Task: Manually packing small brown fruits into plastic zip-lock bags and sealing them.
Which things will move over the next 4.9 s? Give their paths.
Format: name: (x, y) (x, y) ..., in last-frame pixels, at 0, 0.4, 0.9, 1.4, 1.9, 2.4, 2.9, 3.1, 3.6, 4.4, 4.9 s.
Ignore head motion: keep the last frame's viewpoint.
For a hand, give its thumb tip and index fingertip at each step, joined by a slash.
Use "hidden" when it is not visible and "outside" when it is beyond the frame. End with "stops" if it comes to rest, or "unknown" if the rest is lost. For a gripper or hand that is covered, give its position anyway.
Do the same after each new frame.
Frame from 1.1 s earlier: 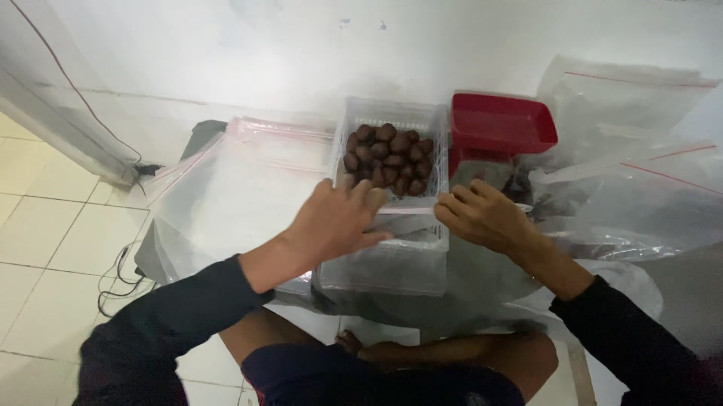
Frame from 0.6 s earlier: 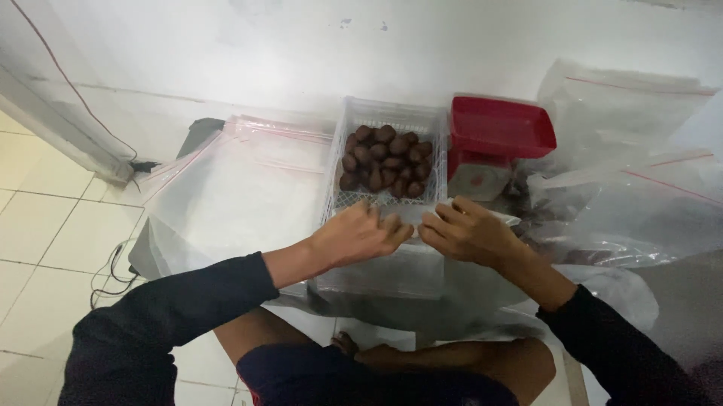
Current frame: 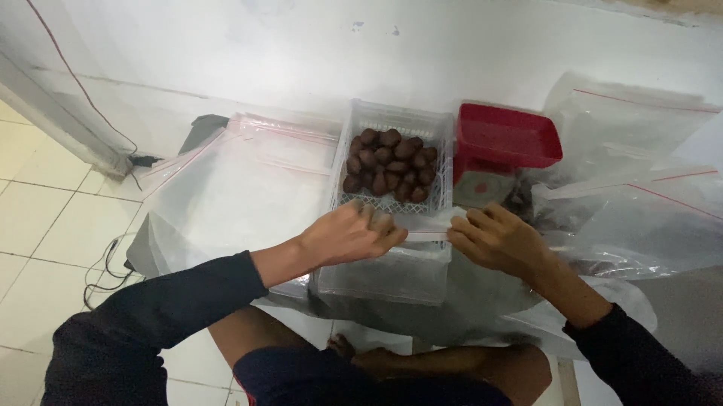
clear zip-lock bag with fruits: (420, 231) (418, 230) (415, 234) (417, 234) (416, 213) (424, 211) (428, 211) stops
left hand: (382, 229)/(383, 233) (367, 218)/(370, 224) (361, 223)/(360, 224) (361, 224)/(355, 222) (341, 192)/(344, 190) (378, 207)/(383, 200) (374, 216)/(376, 213) (375, 218)/(375, 221) (379, 224)/(378, 232) (382, 223)/(379, 227) (376, 218)/(376, 222)
right hand: (452, 232)/(460, 239) (466, 232)/(475, 238) (483, 238)/(496, 245) (496, 240)/(505, 248) (513, 207)/(506, 217) (394, 217)/(397, 183) (386, 227)/(396, 229) (380, 227)/(392, 235) (379, 227)/(397, 242) (379, 230)/(390, 243) (383, 225)/(398, 235)

